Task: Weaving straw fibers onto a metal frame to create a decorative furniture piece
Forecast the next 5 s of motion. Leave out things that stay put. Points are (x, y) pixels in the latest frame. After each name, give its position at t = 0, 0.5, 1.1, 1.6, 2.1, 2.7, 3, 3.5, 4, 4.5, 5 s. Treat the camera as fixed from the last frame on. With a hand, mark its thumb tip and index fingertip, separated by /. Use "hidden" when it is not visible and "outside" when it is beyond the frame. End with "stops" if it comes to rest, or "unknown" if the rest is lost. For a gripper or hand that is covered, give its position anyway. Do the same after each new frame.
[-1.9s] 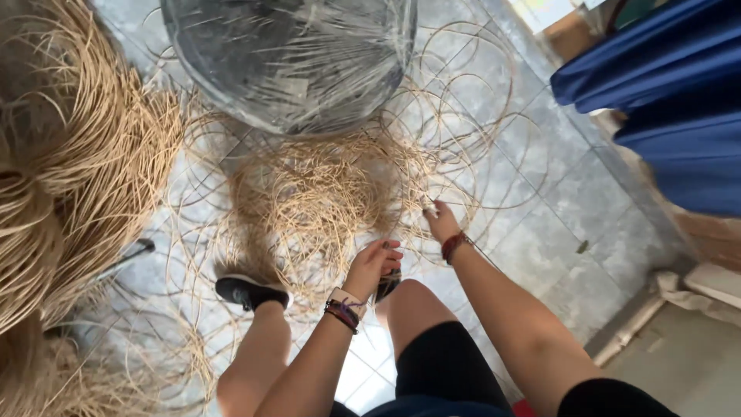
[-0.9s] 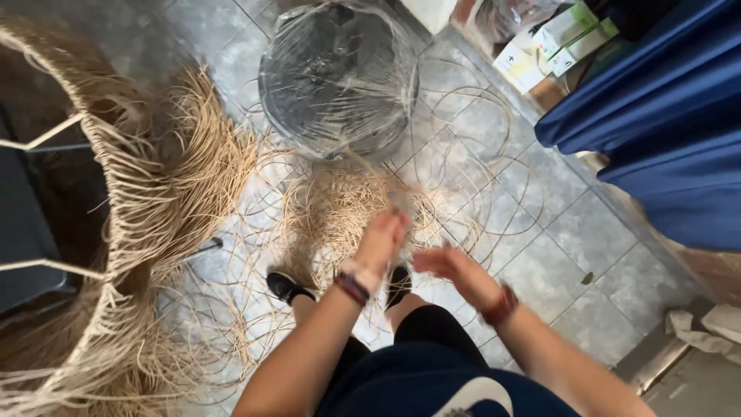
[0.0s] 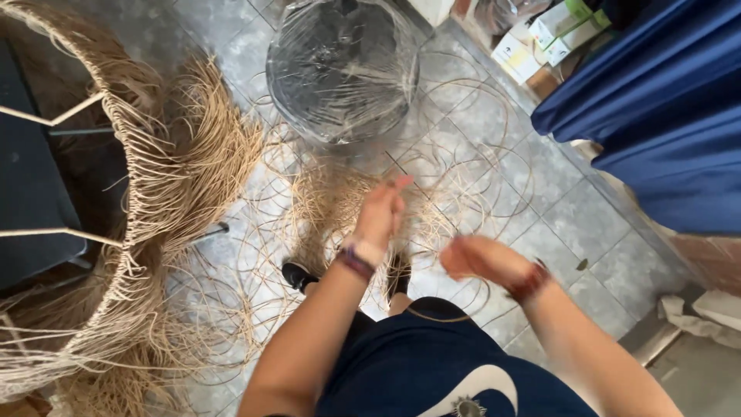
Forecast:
long tan straw strand: (434, 229) (436, 221) (457, 259) (457, 250) (456, 281) (444, 226) (451, 226) (444, 245) (407, 247) (406, 235) (410, 222)
left hand: (399, 189)/(411, 195) (394, 216)/(412, 215) (409, 247)/(426, 244) (427, 184)/(444, 182) (417, 182)/(434, 182) (439, 264)/(451, 266) (451, 202)/(449, 210) (432, 257)/(448, 267) (399, 185)/(413, 193) (373, 177)/(391, 170) (422, 229)/(430, 236)
right hand: (451, 240)/(439, 262) (441, 210)/(443, 230) (435, 167)/(444, 177) (463, 204)/(444, 224) (462, 257)/(454, 257) (424, 171)/(409, 179) (454, 249)/(452, 251) (458, 164)/(432, 174) (431, 246)/(419, 249) (415, 239)/(413, 247) (387, 187)/(372, 200)

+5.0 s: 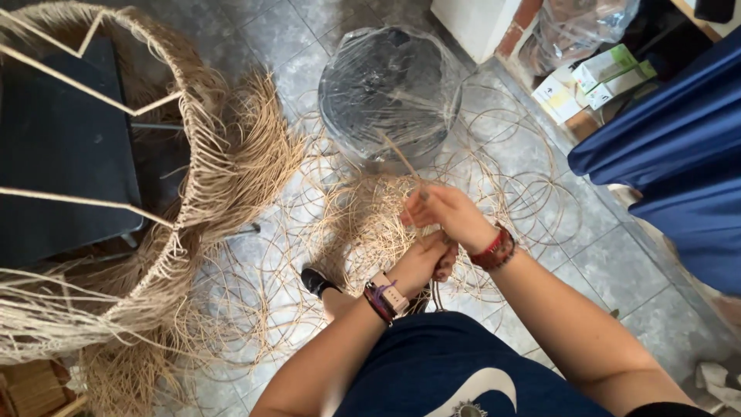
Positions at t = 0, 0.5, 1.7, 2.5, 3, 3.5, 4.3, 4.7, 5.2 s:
long tan straw strand: (438, 229) (446, 210) (483, 247) (279, 286) (220, 330) (118, 320) (2, 320) outside outside
left hand: (448, 239)/(454, 247) (444, 241)/(451, 203) (475, 264)/(473, 234) (229, 352)/(233, 378) (219, 372)/(205, 395) (143, 375)/(148, 373) outside outside outside
right hand: (421, 192)/(405, 203) (451, 225)/(439, 236) (495, 254)/(497, 261) (341, 236)/(334, 232) (236, 293)/(246, 291) (112, 278)/(119, 277) (34, 231)/(29, 241) outside (38, 228)/(46, 236)

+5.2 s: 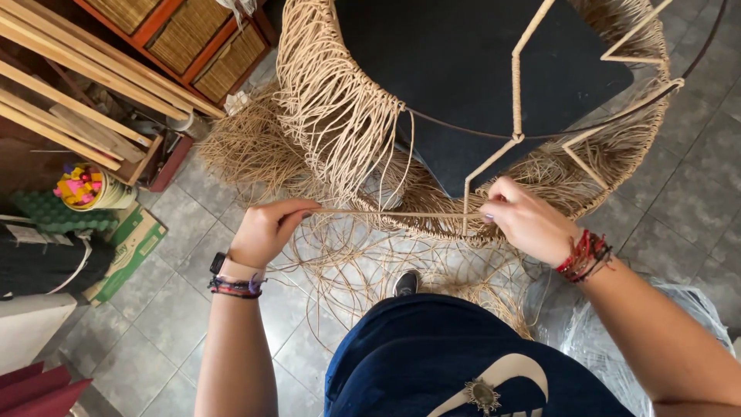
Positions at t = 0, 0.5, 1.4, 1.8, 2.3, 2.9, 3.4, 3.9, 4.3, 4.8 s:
long tan straw strand: (396, 213) (474, 215) (459, 156) (473, 155) (460, 161) (443, 168) (435, 170) (433, 167) (429, 165) (425, 161)
left hand: (304, 211)/(315, 207) (322, 232)/(335, 206) (453, 180)/(445, 189) (467, 152)/(466, 154) (456, 197)/(456, 193) (447, 257)/(442, 271) (427, 234)/(429, 241) (433, 233)/(430, 236) (442, 248)/(438, 255) (426, 207)/(436, 215)
right hand: (496, 216)/(483, 215) (526, 223)/(508, 216) (467, 163)/(466, 143) (475, 182)/(480, 181) (475, 176)/(465, 178) (451, 171)/(448, 172) (442, 170)/(440, 170) (441, 171)/(434, 169) (436, 169)/(431, 167) (432, 167)/(426, 164)

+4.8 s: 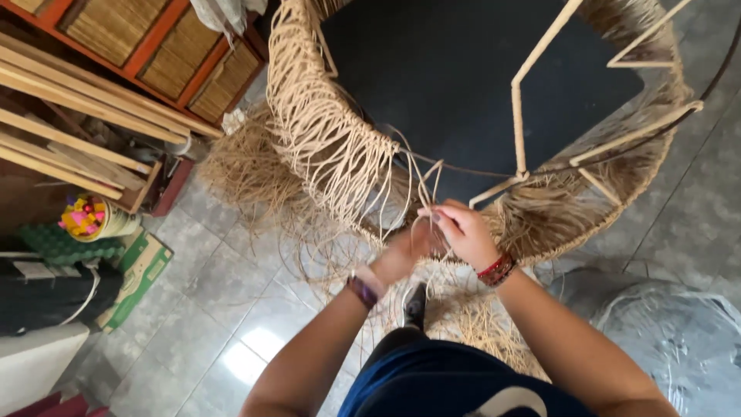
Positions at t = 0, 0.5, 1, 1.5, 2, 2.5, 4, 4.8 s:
long tan straw strand: (425, 203) (419, 198) (431, 185) (430, 164) (426, 164) (429, 192) hidden hidden
left hand: (429, 247)/(440, 255) (391, 284)/(388, 284) (420, 183)/(431, 183) (417, 110)/(421, 113) (411, 91)/(409, 97) (399, 216)/(409, 226) outside outside
right hand: (432, 216)/(426, 212) (431, 212)/(422, 211) (445, 203)/(440, 195) (443, 218)/(436, 210) (441, 229)/(434, 221) (422, 252)/(422, 250) outside outside

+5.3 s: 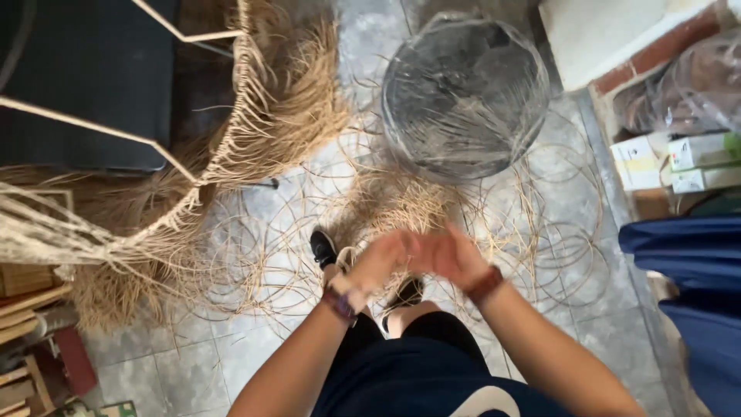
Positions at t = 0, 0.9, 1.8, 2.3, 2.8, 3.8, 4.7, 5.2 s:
long tan straw strand: (415, 243) (419, 260) (442, 289) (453, 298) (491, 304) (508, 304) (481, 316) (495, 271)
left hand: (404, 246)/(418, 248) (408, 265)/(408, 263) (433, 303)/(447, 316) (454, 251)/(470, 256) (450, 232)/(464, 232) (496, 314)/(504, 318) (498, 266)/(508, 277) (505, 296)/(502, 294)
right hand: (448, 216)/(414, 232) (435, 231)/(421, 239) (462, 225)/(455, 226) (477, 296)/(448, 299) (489, 307)/(492, 328) (520, 287)/(493, 288) (543, 354)/(513, 342) (490, 268)/(479, 261)

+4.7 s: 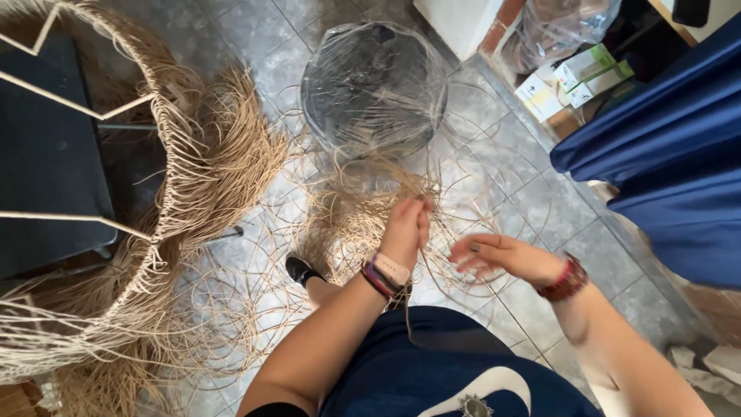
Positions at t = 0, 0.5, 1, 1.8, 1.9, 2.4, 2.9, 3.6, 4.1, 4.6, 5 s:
long tan straw strand: (421, 243) (422, 205) (437, 211) (445, 209) (452, 211) (445, 227) (374, 226) (203, 335) (167, 352) (234, 364) (177, 311)
left hand: (418, 197)/(428, 202) (433, 220)/(433, 220) (440, 233)/(439, 208) (441, 263)/(453, 245) (426, 227)/(437, 206) (448, 245)/(458, 253) (245, 194)/(264, 190) (159, 349)/(175, 332) outside outside outside
right hand: (474, 250)/(452, 253) (416, 204)/(411, 206) (446, 202)/(446, 219) (452, 186)/(434, 188) (462, 200)/(446, 205) (436, 192)/(415, 194) (384, 242)/(386, 260) (245, 331)/(282, 333) (284, 258)/(285, 259) (247, 292)/(252, 285) (239, 200)/(256, 195)

